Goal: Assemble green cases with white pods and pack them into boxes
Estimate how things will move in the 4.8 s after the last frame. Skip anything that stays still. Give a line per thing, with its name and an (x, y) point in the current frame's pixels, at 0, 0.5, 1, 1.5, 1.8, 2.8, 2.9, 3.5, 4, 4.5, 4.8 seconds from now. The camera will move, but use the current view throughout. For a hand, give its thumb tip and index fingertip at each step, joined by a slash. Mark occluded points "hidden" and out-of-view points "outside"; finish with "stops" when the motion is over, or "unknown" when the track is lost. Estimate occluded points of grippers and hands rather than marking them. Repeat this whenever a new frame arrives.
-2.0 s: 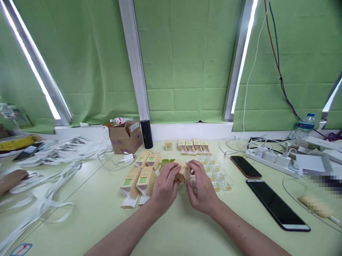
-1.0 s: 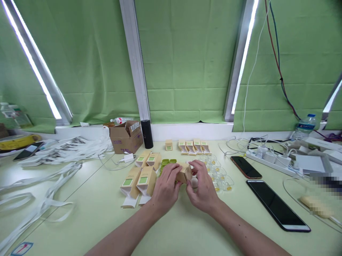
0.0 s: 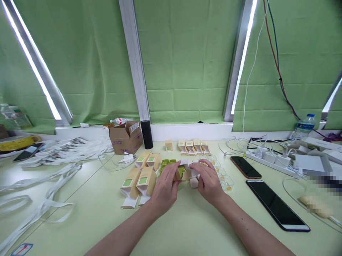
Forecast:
small tan carton with green label: (182, 172) (180, 171) (178, 169) (182, 170) (182, 173) (178, 169) (179, 169) (177, 169) (176, 165) stops
green case with yellow loop: (181, 171) (180, 170) (180, 169) (184, 170) (186, 173) (190, 184) (188, 189) (194, 179) (202, 201) (210, 205) (206, 199)
clear plastic cover: hidden hidden hidden hidden hidden (192, 191) (189, 195) (194, 185) (189, 191) (193, 203) (187, 204)
left hand: (176, 179)/(180, 162) (175, 178)/(178, 160) (174, 177)/(177, 160) (175, 177)/(183, 163) (176, 178)/(185, 164) (172, 174)/(180, 161) (173, 175)/(183, 163) (171, 174)/(181, 161) (170, 172)/(175, 156) (169, 171)/(171, 154) (170, 171)/(171, 154)
right hand: (202, 174)/(188, 166) (198, 175)/(186, 167) (193, 174)/(185, 168) (188, 173)/(186, 172) (188, 171)/(189, 175) (188, 173)/(192, 176) (184, 178)/(187, 180) (190, 169)/(187, 172) (196, 196)/(189, 202) (206, 203)/(201, 210) (202, 193)/(198, 198)

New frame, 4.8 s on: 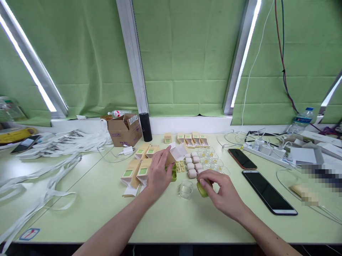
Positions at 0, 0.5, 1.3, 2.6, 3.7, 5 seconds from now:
small tan carton with green label: (173, 156) (172, 152) (170, 156) (178, 154) (179, 153) (181, 154)
green case with yellow loop: (203, 188) (186, 183) stops
left hand: (169, 163)/(170, 147) (171, 160)/(165, 144) (167, 155)/(170, 151) (175, 162)/(174, 151) (172, 171)/(174, 152) (174, 164)/(170, 164)
right hand: (200, 183)/(196, 187) (185, 176)/(182, 180) (186, 165)/(183, 163) (182, 156)/(181, 154) (183, 154)/(182, 157) (185, 152)/(181, 158)

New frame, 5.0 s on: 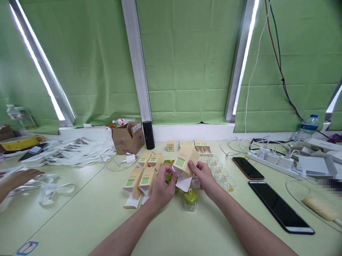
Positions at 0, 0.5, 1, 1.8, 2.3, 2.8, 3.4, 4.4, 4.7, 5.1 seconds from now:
small tan carton with green label: (185, 163) (184, 165) (180, 161) (171, 154) (172, 141) (175, 144) (179, 148) stops
green case with yellow loop: (190, 197) (190, 197) (190, 197) (190, 197) (190, 197) (190, 197) (190, 197) (188, 189) (185, 179) (170, 158)
clear plastic cover: (190, 207) (190, 207) (190, 207) (190, 207) (190, 207) (190, 207) (190, 207) (190, 207) (190, 207) (187, 195)
left hand: (177, 173)/(173, 173) (173, 167)/(171, 160) (174, 169)/(173, 164) (163, 161)/(164, 158) (170, 142)/(169, 141) (177, 143)/(172, 141) (177, 159)/(183, 149) (187, 199)/(194, 185) (185, 187)/(188, 173) (170, 162)/(170, 159)
right hand: (188, 161)/(185, 167) (189, 161)/(185, 164) (183, 167)/(181, 171) (205, 164)/(200, 157) (202, 177)/(195, 170) (202, 179)/(194, 172) (206, 173)/(200, 168) (198, 202)/(189, 178) (197, 201)/(189, 179) (189, 204)/(190, 200)

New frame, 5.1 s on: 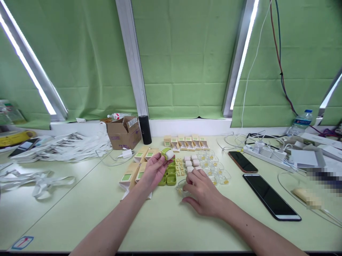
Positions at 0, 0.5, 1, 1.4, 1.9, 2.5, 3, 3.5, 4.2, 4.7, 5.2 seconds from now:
green case with yellow loop: (166, 153) (167, 155) (167, 154) (168, 154) (168, 154) (173, 159) (177, 164) (186, 165) (180, 165) (177, 166) (177, 166)
clear plastic cover: (183, 188) (190, 178) (201, 166) (224, 175) (228, 188) stops
white pod: (170, 155) (172, 157) (171, 157) (172, 157) (172, 156) (177, 159) (179, 163) (180, 164) (181, 163) (182, 166) (183, 166)
left hand: (166, 157)/(166, 154) (168, 158)/(169, 155) (168, 158)/(168, 156) (168, 158)/(167, 156) (169, 158)/(167, 157) (173, 160)/(175, 159) (174, 160)/(180, 161) (180, 167)/(180, 159) (177, 169)/(178, 159) (178, 170)/(181, 160) (177, 170)/(179, 161)
right hand: (184, 197)/(186, 193) (195, 175)/(194, 180) (208, 164)/(207, 168) (232, 181)/(227, 183) (236, 191)/(232, 194) (196, 171)/(192, 159) (182, 171)/(180, 159) (182, 170)/(182, 160) (185, 169)/(184, 155) (185, 171)/(180, 160) (185, 171)/(181, 158)

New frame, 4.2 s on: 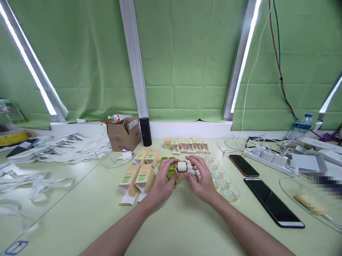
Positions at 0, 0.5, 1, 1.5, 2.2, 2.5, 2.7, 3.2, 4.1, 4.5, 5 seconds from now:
green case with yellow loop: (181, 168) (178, 169) (178, 169) (177, 169) (176, 170) (174, 171) (174, 171) (177, 169) (175, 164) stops
white pod: (182, 166) (184, 169) (184, 169) (183, 170) (183, 170) (181, 171) (181, 171) (185, 168) (194, 159) (192, 163) (202, 175)
left hand: (178, 172)/(179, 162) (178, 173)/(182, 163) (178, 174)/(180, 164) (178, 171)/(180, 164) (178, 171)/(181, 165) (177, 170)/(180, 166) (175, 170)/(180, 166) (181, 175)/(182, 164) (174, 167)/(172, 157) stops
right hand: (186, 172)/(185, 158) (186, 174)/(181, 162) (186, 174)/(182, 161) (185, 175)/(180, 162) (183, 176)/(178, 164) (182, 174)/(177, 165) (182, 174)/(177, 165) (186, 173)/(181, 164) (199, 156)/(192, 157) (189, 168)/(189, 157) (207, 178)/(202, 171)

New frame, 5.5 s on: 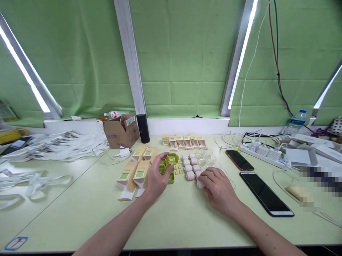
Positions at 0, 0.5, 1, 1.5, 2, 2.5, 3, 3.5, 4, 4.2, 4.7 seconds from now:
green case with yellow loop: (172, 159) (173, 158) (172, 159) (176, 165) (181, 165) (183, 167) (182, 168) (181, 169) (181, 170) (182, 170) (182, 167)
left hand: (171, 164)/(168, 153) (173, 165)/(168, 154) (173, 165)/(169, 156) (171, 163)/(177, 174) (171, 161)/(171, 169) (176, 168)/(178, 164) (175, 168)/(177, 168) (176, 169)/(176, 171) (176, 170)/(176, 172) (177, 170)/(177, 174) (178, 172)/(177, 159)
right hand: (209, 186)/(198, 181) (210, 180)/(202, 172) (185, 166)/(180, 159) (179, 176)/(178, 160) (183, 172)/(182, 159) (184, 174)/(179, 160) (183, 175)/(179, 160) (183, 176)/(179, 162) (182, 176)/(178, 163) (183, 176)/(179, 163) (182, 173)/(178, 159)

